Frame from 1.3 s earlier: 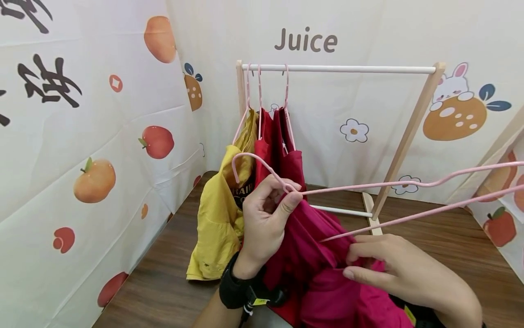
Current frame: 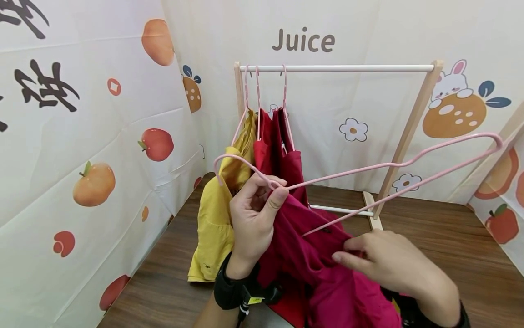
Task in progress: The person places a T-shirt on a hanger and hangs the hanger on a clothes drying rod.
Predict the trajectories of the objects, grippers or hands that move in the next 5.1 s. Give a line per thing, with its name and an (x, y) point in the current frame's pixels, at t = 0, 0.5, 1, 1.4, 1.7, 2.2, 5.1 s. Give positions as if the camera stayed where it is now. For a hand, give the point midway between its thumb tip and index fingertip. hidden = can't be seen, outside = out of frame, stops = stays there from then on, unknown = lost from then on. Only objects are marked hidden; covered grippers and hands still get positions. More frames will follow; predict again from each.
pink plastic hanger: (280, 188) (291, 188) (300, 201) (305, 217) (320, 226) (326, 217) hidden
magenta T-shirt: (327, 269) (347, 265) (370, 261) (375, 269) (373, 271) (366, 269) hidden
left hand: (284, 189) (294, 195) (305, 209) (311, 226) (323, 235) (329, 224) (331, 216)
right hand: (341, 265) (396, 242) (460, 214) (474, 217) (461, 219) (410, 221) unknown

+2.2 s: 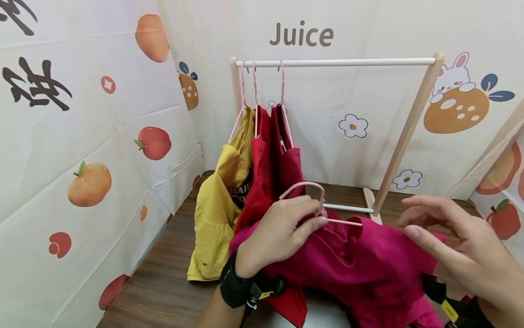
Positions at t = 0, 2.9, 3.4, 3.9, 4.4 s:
pink plastic hanger: (324, 216) hidden hidden hidden (344, 96)
magenta T-shirt: (364, 269) hidden hidden hidden (351, 181)

